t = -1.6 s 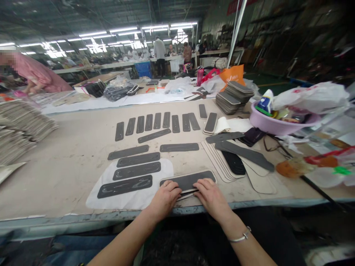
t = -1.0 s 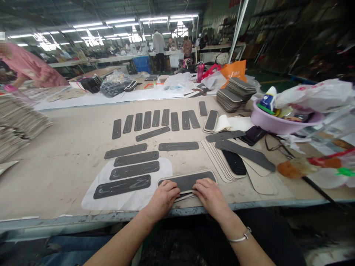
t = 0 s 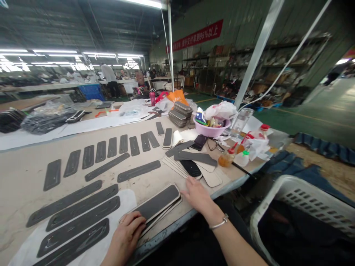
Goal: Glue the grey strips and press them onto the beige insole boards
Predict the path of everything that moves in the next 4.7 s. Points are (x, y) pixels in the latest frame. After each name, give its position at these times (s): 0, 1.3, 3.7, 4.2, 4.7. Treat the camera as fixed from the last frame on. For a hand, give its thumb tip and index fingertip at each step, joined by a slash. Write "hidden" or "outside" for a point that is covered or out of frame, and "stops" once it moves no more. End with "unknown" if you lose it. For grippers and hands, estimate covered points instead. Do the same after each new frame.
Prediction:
grey strip: (68, 201) (68, 201) (79, 194) (108, 214) (138, 235)
beige insole board: hidden (159, 206) (138, 212) (152, 208) (146, 209)
left hand: (144, 223)/(146, 221) (159, 227)/(156, 209) (17, 227)/(14, 231) unknown
right hand: (182, 188)/(184, 178) (145, 224)/(140, 216) (163, 200)/(159, 189) (169, 186)/(166, 176) (169, 194)/(167, 193)

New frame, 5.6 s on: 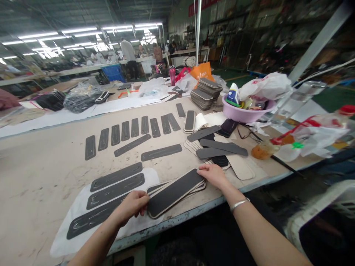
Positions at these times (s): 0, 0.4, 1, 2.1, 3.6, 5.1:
grey strip: (175, 192) (176, 191) (177, 190) (176, 192) (182, 188) (180, 187)
beige insole board: (176, 194) (176, 194) (176, 194) (173, 197) (183, 195) (178, 193)
left hand: (150, 199)/(147, 205) (149, 198)/(147, 204) (149, 207)/(145, 214) (150, 209)/(144, 209) (157, 199)/(158, 193) (149, 196)/(152, 196)

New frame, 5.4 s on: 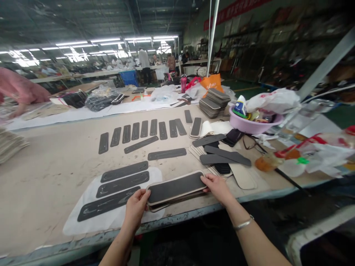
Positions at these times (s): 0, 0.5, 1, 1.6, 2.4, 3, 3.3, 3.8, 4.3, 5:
grey strip: (176, 188) (175, 188) (175, 189) (175, 189) (171, 191) (173, 192) (175, 190) (174, 191) (172, 190) (167, 192)
beige insole board: (176, 189) (175, 189) (175, 190) (175, 190) (171, 193) (173, 194) (175, 192) (174, 192) (173, 192) (168, 193)
left hand: (151, 190)/(151, 193) (150, 191)/(149, 195) (148, 192)/(147, 198) (150, 193)/(148, 199) (149, 193)/(149, 197) (192, 207)/(185, 185) (172, 210)/(171, 191) (154, 210)/(159, 200) (156, 217)/(158, 211) (164, 197)/(171, 201)
right hand: (201, 177)/(202, 183) (199, 177)/(202, 184) (199, 177)/(205, 186) (197, 178)/(199, 173) (180, 198)/(182, 179) (186, 195)/(187, 179) (184, 195)/(187, 178) (184, 196)/(187, 178) (185, 197)/(183, 179) (180, 197)/(175, 191)

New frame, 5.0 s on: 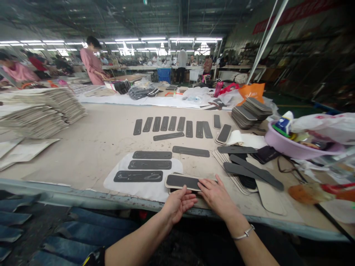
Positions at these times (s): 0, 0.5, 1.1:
grey strip: (190, 183) (190, 194) (214, 237)
beige insole board: (190, 184) (190, 195) (214, 237)
left hand: (187, 186)/(191, 192) (186, 190)/(190, 187) (215, 210)/(217, 205)
right hand: (201, 191)/(197, 185) (197, 218)/(194, 201) (226, 207)/(223, 203)

